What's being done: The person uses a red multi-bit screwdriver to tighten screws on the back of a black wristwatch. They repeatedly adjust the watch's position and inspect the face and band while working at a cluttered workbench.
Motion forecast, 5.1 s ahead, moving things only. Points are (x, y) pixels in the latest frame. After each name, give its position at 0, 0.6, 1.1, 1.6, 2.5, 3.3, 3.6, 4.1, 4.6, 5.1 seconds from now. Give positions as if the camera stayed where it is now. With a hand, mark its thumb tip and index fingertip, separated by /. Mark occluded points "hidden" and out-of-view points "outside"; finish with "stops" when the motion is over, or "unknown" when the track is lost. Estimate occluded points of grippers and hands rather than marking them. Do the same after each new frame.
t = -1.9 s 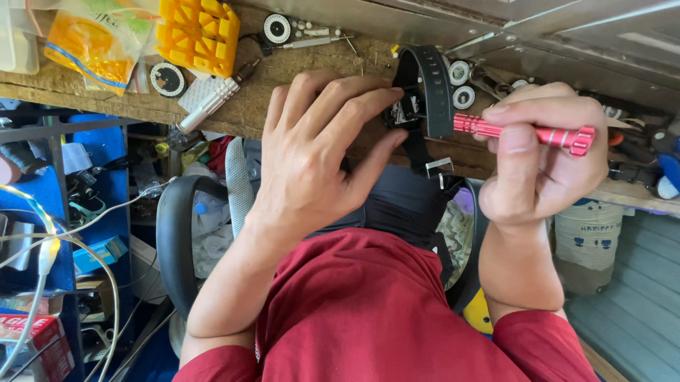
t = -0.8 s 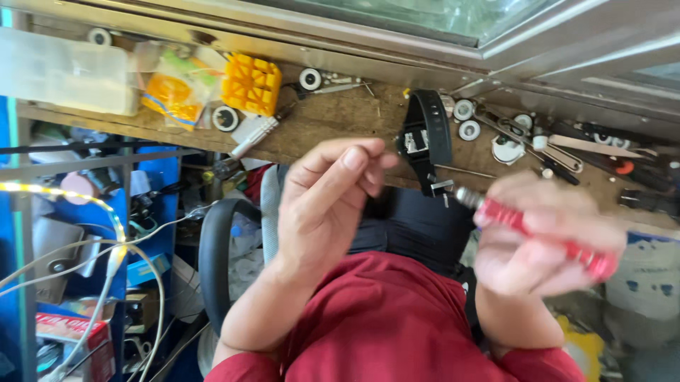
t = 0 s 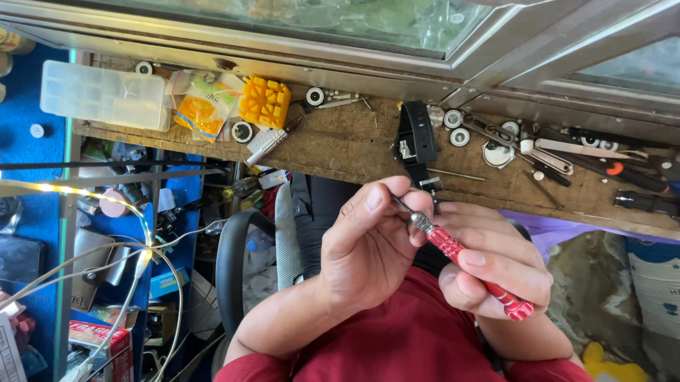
red multi-bit screwdriver: (461, 255) (463, 257) (471, 250) (481, 236) (494, 213) (526, 177) (482, 166) (456, 163) (445, 161) (443, 163)
left hand: (383, 198)/(406, 182) (389, 203)/(411, 189) (397, 204)/(416, 185) (404, 192)/(425, 177) (419, 186)/(432, 146) (421, 184)/(396, 132) (424, 187)/(394, 122) (418, 189)/(393, 136) stops
right hand: (474, 279)/(474, 257) (475, 291)/(480, 265) (482, 278)/(492, 251) (493, 256)/(504, 233) (508, 236)/(514, 212) (546, 184)/(545, 171) (489, 162)/(488, 158) (459, 160)/(459, 152) (443, 162)/(450, 151) (440, 164)/(446, 153)

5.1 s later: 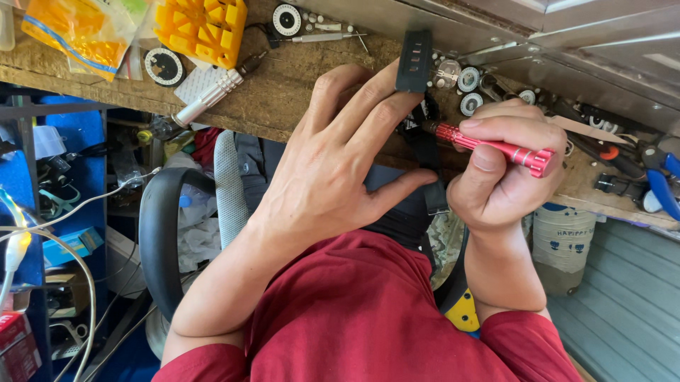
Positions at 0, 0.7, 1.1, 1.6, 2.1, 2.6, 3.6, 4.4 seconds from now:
red multi-bit screwdriver: (483, 145) (478, 145) (476, 142) (489, 132) (486, 138) (471, 116) (450, 115) (439, 119)
left hand: (436, 172)/(415, 99) (437, 172)/(417, 100) (437, 171)/(415, 111) (436, 169)/(411, 115) (435, 170)/(409, 116) (429, 170)/(409, 119) (431, 171)/(411, 112) (435, 168)/(416, 113)
right hand: (487, 150)/(483, 129) (481, 149)/(479, 127) (481, 144)/(479, 122) (455, 119)/(484, 113) (421, 116)/(480, 130) (435, 113)/(475, 114) (429, 123)/(487, 128) (434, 133)/(483, 131)

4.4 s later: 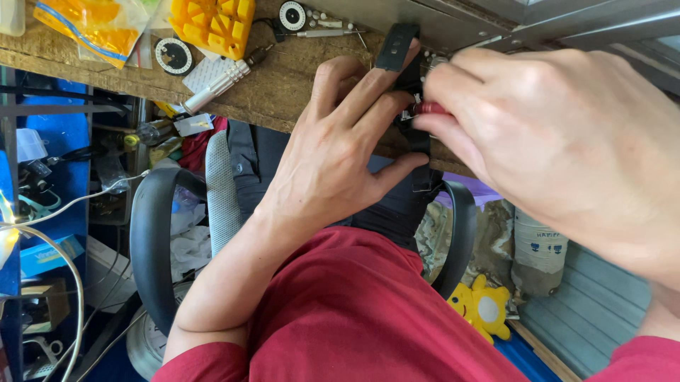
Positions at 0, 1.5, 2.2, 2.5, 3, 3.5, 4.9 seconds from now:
red multi-bit screwdriver: (429, 108) (428, 106) (491, 123) (582, 139) (568, 140) (574, 157) outside
black wristwatch with yellow trim: (409, 108) (408, 107) (418, 112) (437, 115) (456, 127) (439, 130) (492, 199)
left hand: (425, 155)/(409, 103) (427, 154)/(411, 103) (436, 164)/(423, 105) (408, 154)/(438, 111) (446, 140)/(455, 134) (390, 113)/(406, 105) (482, 194)/(464, 201)
right hand: (425, 121)/(468, 118) (416, 115)/(462, 117) (445, 125)/(455, 107) (527, 128)/(544, 113) (511, 130)/(512, 128) (528, 142)/(517, 138) (454, 210)/(521, 165)

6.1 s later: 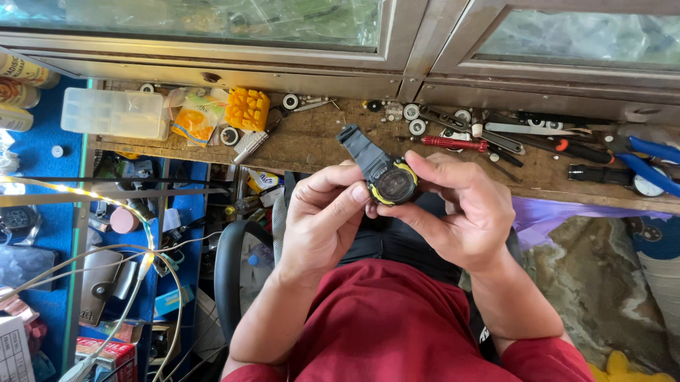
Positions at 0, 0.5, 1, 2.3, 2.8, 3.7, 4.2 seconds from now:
black wristwatch with yellow trim: (393, 184) (402, 188) (390, 178) (399, 185) (411, 177) (403, 193) (398, 177)
left hand: (363, 194)/(362, 174) (371, 203)/(374, 180) (362, 192)/(362, 172) (368, 198)/(374, 185) (371, 198)/(378, 175) (372, 202)/(376, 198) (379, 197)/(380, 172)
right hand: (390, 206)/(421, 158) (394, 215)/(430, 162) (391, 198)/(428, 168) (394, 208)/(437, 171) (411, 199)/(449, 160) (398, 212)/(423, 167) (395, 197)/(421, 156)

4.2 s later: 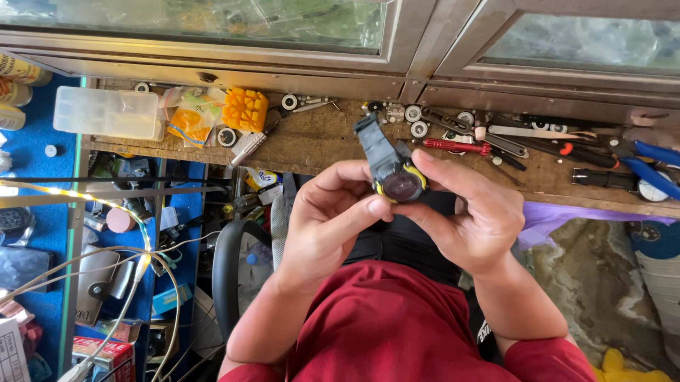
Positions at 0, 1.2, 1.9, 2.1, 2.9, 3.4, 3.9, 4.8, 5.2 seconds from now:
black wristwatch with yellow trim: (401, 184) (396, 181) (396, 174) (391, 171) (395, 175) (397, 169) (399, 170) (391, 166) (389, 161)
left hand: (382, 205)/(383, 179) (380, 198)/(387, 179) (381, 194)/(377, 171) (377, 188)/(372, 168) (378, 185)/(379, 171) (380, 184)/(375, 171) (380, 185)/(378, 170) (373, 180)/(374, 164) (373, 178)/(364, 149)
right hand: (397, 202)/(425, 162) (391, 202)/(423, 159) (410, 194)/(411, 166) (406, 190)/(406, 164) (408, 195)/(409, 159) (415, 187)/(415, 157) (417, 189)/(417, 156) (406, 182)/(423, 150) (400, 179)/(422, 149)

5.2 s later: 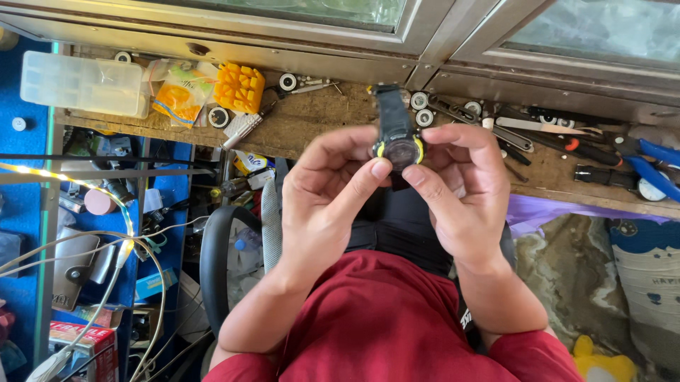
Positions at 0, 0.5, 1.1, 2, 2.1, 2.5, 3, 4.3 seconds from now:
black wristwatch with yellow trim: (399, 151) (402, 153) (402, 154) (407, 150) (408, 150) (416, 155) (410, 163) (411, 165)
left hand: (384, 169)/(374, 137) (385, 173)/(369, 152) (384, 173)/(370, 159) (386, 167)/(372, 150) (387, 168)/(373, 152) (387, 176)/(385, 140) (383, 183)/(382, 156) (383, 174)/(382, 160)
right hand: (410, 171)/(435, 139) (411, 174)/(435, 138) (412, 175)/(437, 142) (418, 172)/(442, 140) (420, 173)/(442, 140) (430, 175)/(451, 134) (420, 186)/(442, 148) (414, 190)/(444, 155)

